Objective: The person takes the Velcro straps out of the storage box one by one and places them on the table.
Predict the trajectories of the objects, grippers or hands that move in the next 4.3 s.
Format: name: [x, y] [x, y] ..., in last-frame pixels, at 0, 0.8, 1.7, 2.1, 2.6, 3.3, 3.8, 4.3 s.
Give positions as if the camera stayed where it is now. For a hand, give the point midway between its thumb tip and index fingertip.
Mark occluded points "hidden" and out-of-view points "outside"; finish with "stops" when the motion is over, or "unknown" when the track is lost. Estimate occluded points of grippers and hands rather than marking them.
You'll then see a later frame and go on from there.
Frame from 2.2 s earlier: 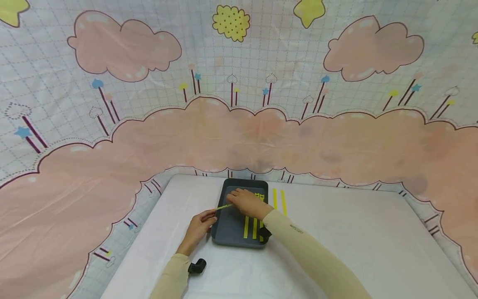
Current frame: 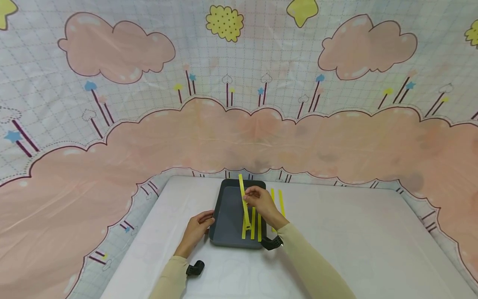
yellow Velcro strap: [244, 202] [258, 200] [273, 203] [286, 209] [294, 210] [293, 205] [289, 202] [290, 207]
right hand: [239, 196] [253, 192] [277, 198] [286, 200] [292, 203] stops

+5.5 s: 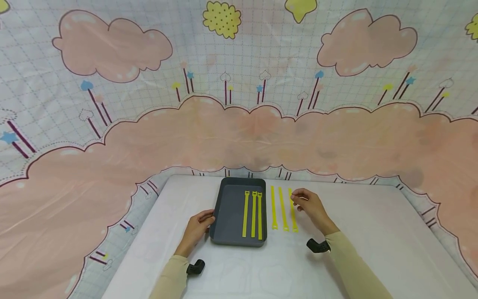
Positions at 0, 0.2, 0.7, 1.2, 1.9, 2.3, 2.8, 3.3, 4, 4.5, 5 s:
right hand: [286, 196] [284, 195] [276, 198] [266, 204] [251, 210] [245, 212] [240, 215] [238, 215] [238, 210] stops

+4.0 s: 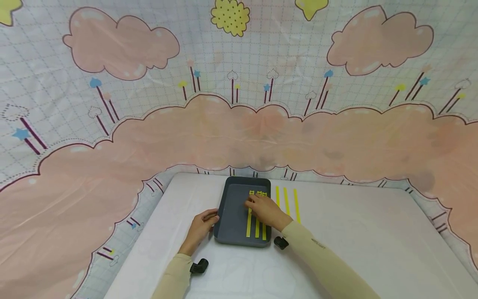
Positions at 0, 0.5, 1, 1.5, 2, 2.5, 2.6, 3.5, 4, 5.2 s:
yellow Velcro strap: [249, 213] [248, 214] [247, 214] [247, 214] [245, 214] [244, 207] [244, 207] [252, 197] [258, 199] [281, 203]
right hand: [243, 210] [241, 211] [241, 209] [240, 211] [240, 209] [241, 207] [241, 206] [246, 197] [253, 196] [276, 200]

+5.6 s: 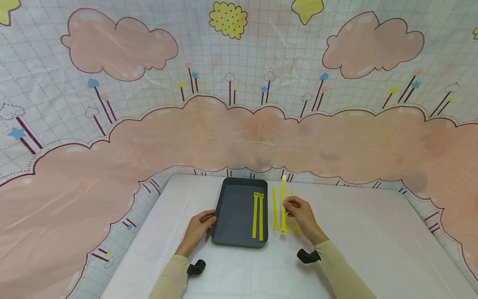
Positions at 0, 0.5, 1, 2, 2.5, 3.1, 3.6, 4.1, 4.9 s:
yellow Velcro strap: [284, 205] [293, 205] [302, 206] stops
right hand: [278, 202] [287, 202] [297, 203] [300, 205] [300, 206] [302, 206] [301, 206] [295, 203] [277, 208]

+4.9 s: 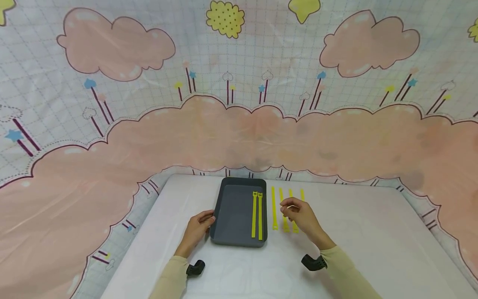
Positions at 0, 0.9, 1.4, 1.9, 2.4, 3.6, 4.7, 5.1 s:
right hand: [276, 207] [255, 208] [247, 211] [244, 214] [245, 213] [242, 212] [240, 215] [238, 215]

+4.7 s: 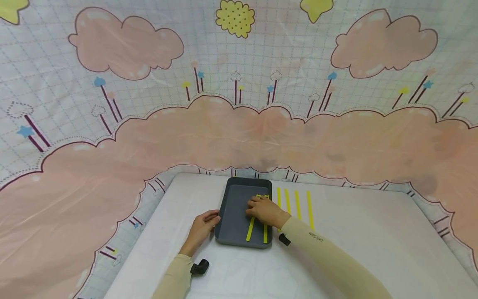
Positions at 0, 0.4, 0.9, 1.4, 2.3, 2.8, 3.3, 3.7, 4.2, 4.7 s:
yellow Velcro strap: [252, 218] [253, 218] [252, 218] [249, 215] [254, 206] [259, 202] [267, 201] [275, 204] [279, 207] [283, 207]
right hand: [245, 215] [244, 215] [244, 216] [243, 212] [249, 206] [255, 203] [261, 202] [268, 201] [273, 201] [278, 201]

